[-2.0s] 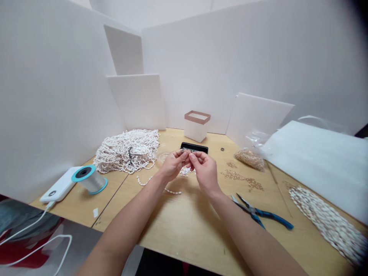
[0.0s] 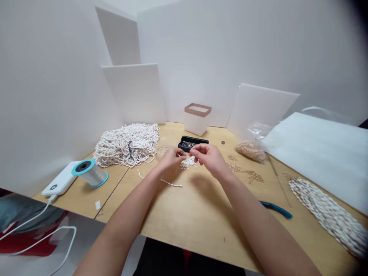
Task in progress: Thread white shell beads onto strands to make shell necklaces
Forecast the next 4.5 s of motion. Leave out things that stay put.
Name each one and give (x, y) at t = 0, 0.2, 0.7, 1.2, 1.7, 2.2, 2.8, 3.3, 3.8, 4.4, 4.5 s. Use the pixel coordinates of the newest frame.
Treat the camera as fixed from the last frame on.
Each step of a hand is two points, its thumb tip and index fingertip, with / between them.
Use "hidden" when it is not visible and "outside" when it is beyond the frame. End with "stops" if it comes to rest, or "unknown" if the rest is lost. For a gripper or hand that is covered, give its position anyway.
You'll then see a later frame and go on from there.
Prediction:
left hand: (188, 160)/(185, 159) (187, 147)/(187, 148) (187, 146)/(189, 147) (186, 147)/(187, 147) stops
right hand: (190, 150)/(191, 154) (188, 150)/(187, 153) (188, 150)/(186, 151) (189, 150)/(186, 150) (189, 150)/(186, 150) (188, 150)/(186, 150) (187, 149)/(187, 152) (187, 150)/(187, 152) (187, 150)/(187, 151) (189, 149)/(193, 147) (188, 149)/(193, 147)

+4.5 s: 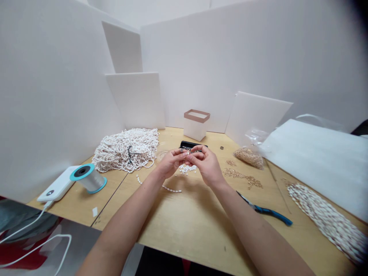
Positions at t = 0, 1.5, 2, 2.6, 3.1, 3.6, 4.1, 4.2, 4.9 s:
partly threaded white shell bead strand: (172, 190) (176, 175) (170, 175) (160, 176) (155, 175) (150, 179) (154, 147) (157, 151) (115, 162)
left hand: (187, 155)/(188, 154) (189, 162)/(188, 163) (185, 164)/(184, 165) (170, 171)/(170, 176) (147, 181)/(149, 185) (141, 182)/(139, 188) (135, 183)/(137, 184) (136, 184)/(138, 183) (127, 186)/(135, 184)
right hand: (188, 155)/(193, 152) (223, 134)/(225, 136) (228, 133)/(230, 135) (240, 132)/(244, 131) (240, 123)/(248, 123) (244, 93)/(253, 87) (253, 14)/outside outside outside

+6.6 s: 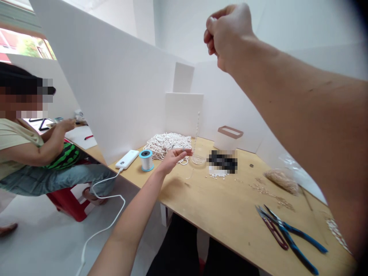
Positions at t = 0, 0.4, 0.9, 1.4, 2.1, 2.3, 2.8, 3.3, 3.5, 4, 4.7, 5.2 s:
partly threaded white shell bead strand: (195, 140) (193, 138) (189, 141) (190, 141) (189, 141) (189, 146) (193, 158) (201, 162) (203, 157) (207, 162) (211, 166) (207, 165)
left hand: (187, 154)/(191, 151) (193, 151)/(193, 150) (187, 160)/(186, 163) (192, 141)/(194, 143) (189, 141)/(193, 139) (193, 132)/(196, 135) (193, 147)/(196, 149) (210, 129)/(214, 131) (217, 134)/(218, 135) (216, 135)/(218, 138) (222, 127)/(222, 132) (208, 162)/(209, 164)
right hand: (212, 30)/(210, 22) (213, 30)/(210, 23) (218, 23)/(216, 15) (212, 27)/(209, 22) (210, 29)/(206, 24) (211, 26)/(208, 22) (217, 35)/(219, 32) (220, 38)/(229, 40) (232, 38)/(239, 37) (239, 37)/(250, 40) (239, 48)/(252, 52) (267, 50)/(279, 49)

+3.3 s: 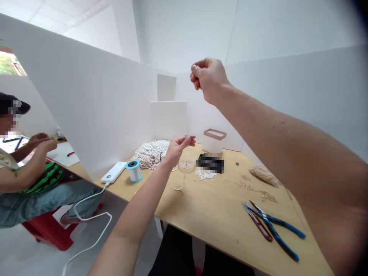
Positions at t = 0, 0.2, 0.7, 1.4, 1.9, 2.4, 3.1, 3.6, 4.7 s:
partly threaded white shell bead strand: (185, 169) (186, 164) (190, 168) (194, 172) (191, 170) (189, 181) (194, 182) (196, 182) (204, 178)
left hand: (191, 138)/(195, 139) (197, 142)/(199, 142) (197, 142)/(200, 145) (201, 136)/(203, 139) (193, 168)/(196, 169) (173, 176)/(173, 178) (194, 160)/(195, 160) (194, 163)/(194, 163) (209, 160)/(209, 161)
right hand: (188, 66)/(194, 69) (198, 66)/(202, 66) (203, 65)/(211, 68) (204, 73)/(214, 77) (226, 73)/(233, 74) (242, 143)/(245, 143) (224, 175)/(225, 175) (226, 174)/(227, 176) (214, 158)/(214, 161)

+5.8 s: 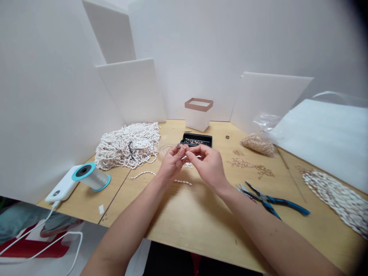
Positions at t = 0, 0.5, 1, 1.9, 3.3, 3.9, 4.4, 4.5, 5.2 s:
left hand: (184, 149)/(184, 150) (185, 150)/(185, 150) (186, 151)/(185, 151) (189, 153)/(189, 155) (191, 160)/(185, 165) (189, 161)/(186, 163) (185, 150)/(186, 151) (186, 150)/(185, 150) (187, 153)/(184, 149)
right hand: (187, 153)/(188, 154) (187, 152)/(187, 154) (187, 152)/(187, 152) (189, 154)/(190, 156) (197, 156)/(197, 157) (194, 160)/(192, 159) (188, 158)/(187, 156) stops

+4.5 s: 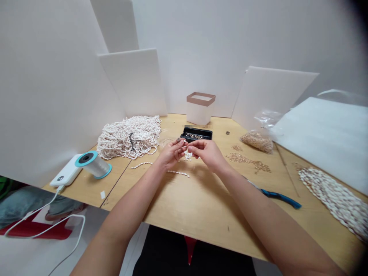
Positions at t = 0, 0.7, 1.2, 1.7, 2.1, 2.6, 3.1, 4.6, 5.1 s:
partly threaded white shell bead strand: (179, 172) (180, 173) (180, 173) (178, 173) (177, 172) (176, 173) (176, 173) (183, 165) (177, 165)
left hand: (185, 142)/(184, 142) (186, 144)/(184, 141) (187, 145)/(184, 142) (186, 145)/(188, 143) (187, 146)/(186, 146) (188, 147)/(187, 148) (190, 150)/(187, 154) (182, 148)/(183, 151) (177, 136)/(178, 135)
right hand: (187, 148)/(187, 147) (186, 147)/(187, 148) (187, 146)/(187, 147) (186, 146)/(188, 147) (187, 147)/(188, 148) (187, 147)/(192, 143) (188, 147)/(189, 148) (224, 128)/(225, 126) (221, 128)/(224, 131)

